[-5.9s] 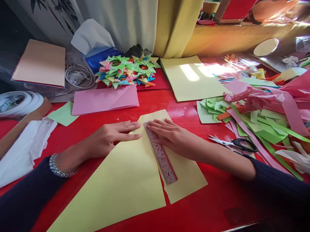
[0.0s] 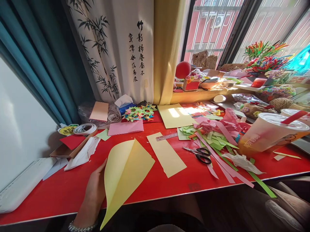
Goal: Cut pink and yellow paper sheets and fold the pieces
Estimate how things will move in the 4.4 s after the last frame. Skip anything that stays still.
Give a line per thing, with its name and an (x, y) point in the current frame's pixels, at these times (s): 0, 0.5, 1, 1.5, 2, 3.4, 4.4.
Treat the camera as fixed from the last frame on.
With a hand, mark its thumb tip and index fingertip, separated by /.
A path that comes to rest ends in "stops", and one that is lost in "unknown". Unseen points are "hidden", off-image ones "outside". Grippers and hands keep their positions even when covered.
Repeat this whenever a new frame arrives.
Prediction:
large yellow paper sheet: (124, 173) (123, 175) (123, 176) (126, 186) (148, 181) (155, 189) (163, 182)
left hand: (113, 160)/(114, 153) (110, 161)/(115, 157) (113, 163)/(122, 163) (116, 175)/(119, 179) unknown

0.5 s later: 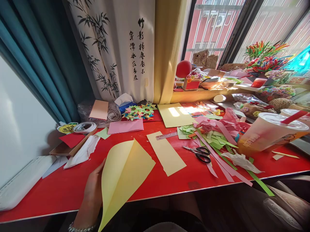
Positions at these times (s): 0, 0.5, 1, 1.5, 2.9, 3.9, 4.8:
large yellow paper sheet: (123, 174) (123, 175) (126, 185) (148, 180) (155, 187) (163, 181) (174, 194)
left hand: (110, 160)/(115, 155) (113, 162)/(122, 162) (116, 173)/(119, 178) unknown

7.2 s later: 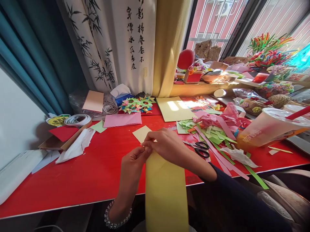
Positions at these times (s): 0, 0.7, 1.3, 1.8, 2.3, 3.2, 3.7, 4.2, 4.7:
large yellow paper sheet: (166, 190) (166, 152) (169, 161) (169, 176) (164, 179) (166, 180) (165, 179) (166, 186) (166, 184)
left hand: (151, 148)/(152, 145) (147, 194)/(146, 212) (145, 161)/(153, 163) (145, 168)/(154, 165) (156, 153)/(153, 152) (154, 154)/(153, 149) (152, 153)/(152, 148) (151, 153)/(152, 155) (149, 154)/(152, 155)
right hand: (145, 140)/(146, 145) (160, 116)/(164, 120) (192, 131)/(173, 130) (179, 144)/(171, 139) (175, 148)/(171, 151) (174, 150)/(171, 153) (176, 150)/(174, 158) (178, 149)/(178, 162) (178, 148)/(179, 163)

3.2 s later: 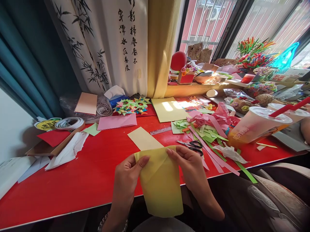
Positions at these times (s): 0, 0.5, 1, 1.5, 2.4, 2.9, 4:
large yellow paper sheet: (160, 181) (159, 180) (160, 187) (161, 185) (169, 183) (167, 187) (158, 187)
right hand: (167, 150)/(165, 154) (169, 150)/(168, 158) (171, 149)/(173, 162) (172, 149)/(173, 163) (176, 145)/(175, 155) (150, 154)/(147, 148) (140, 147)/(146, 149)

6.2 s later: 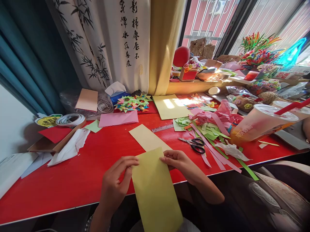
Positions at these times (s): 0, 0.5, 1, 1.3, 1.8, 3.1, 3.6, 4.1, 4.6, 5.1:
large yellow paper sheet: (155, 192) (150, 183) (151, 183) (153, 187) (154, 189) (159, 185) (160, 183) (169, 167) (153, 180) (157, 180)
left hand: (132, 164)/(139, 162) (141, 159)/(141, 157) (142, 157)/(142, 157) (144, 158)/(144, 157) (143, 158)/(141, 163) (144, 160)/(144, 161) (149, 156)/(149, 156) (162, 224)/outside (148, 144)/(148, 150) (148, 159)/(150, 162)
right hand: (162, 156)/(158, 160) (161, 153)/(160, 160) (163, 153)/(161, 160) (163, 153)/(158, 155) (165, 153)/(159, 157) (168, 148)/(165, 155) (145, 148)/(146, 156) (153, 129)/(156, 134) (145, 135)/(147, 140) (148, 136)/(148, 141)

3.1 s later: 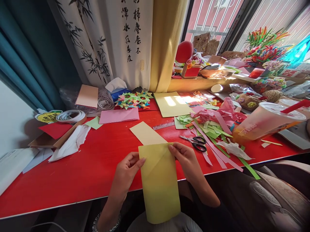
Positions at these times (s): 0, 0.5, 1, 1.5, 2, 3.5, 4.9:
large yellow paper sheet: (160, 182) (161, 181) (170, 165) (154, 178) (158, 177) (161, 166) (157, 172)
left hand: (145, 157)/(144, 158) (150, 154)/(150, 153) (163, 221)/outside (149, 141)/(149, 147) (149, 157)/(151, 159) (149, 166)/(148, 173) (154, 134)/(156, 136)
right hand: (170, 145)/(167, 153) (146, 146)/(147, 153) (155, 126)/(157, 131) (146, 132)/(148, 138) (149, 134)/(149, 139) (164, 124)/(164, 127) (153, 130)/(153, 133)

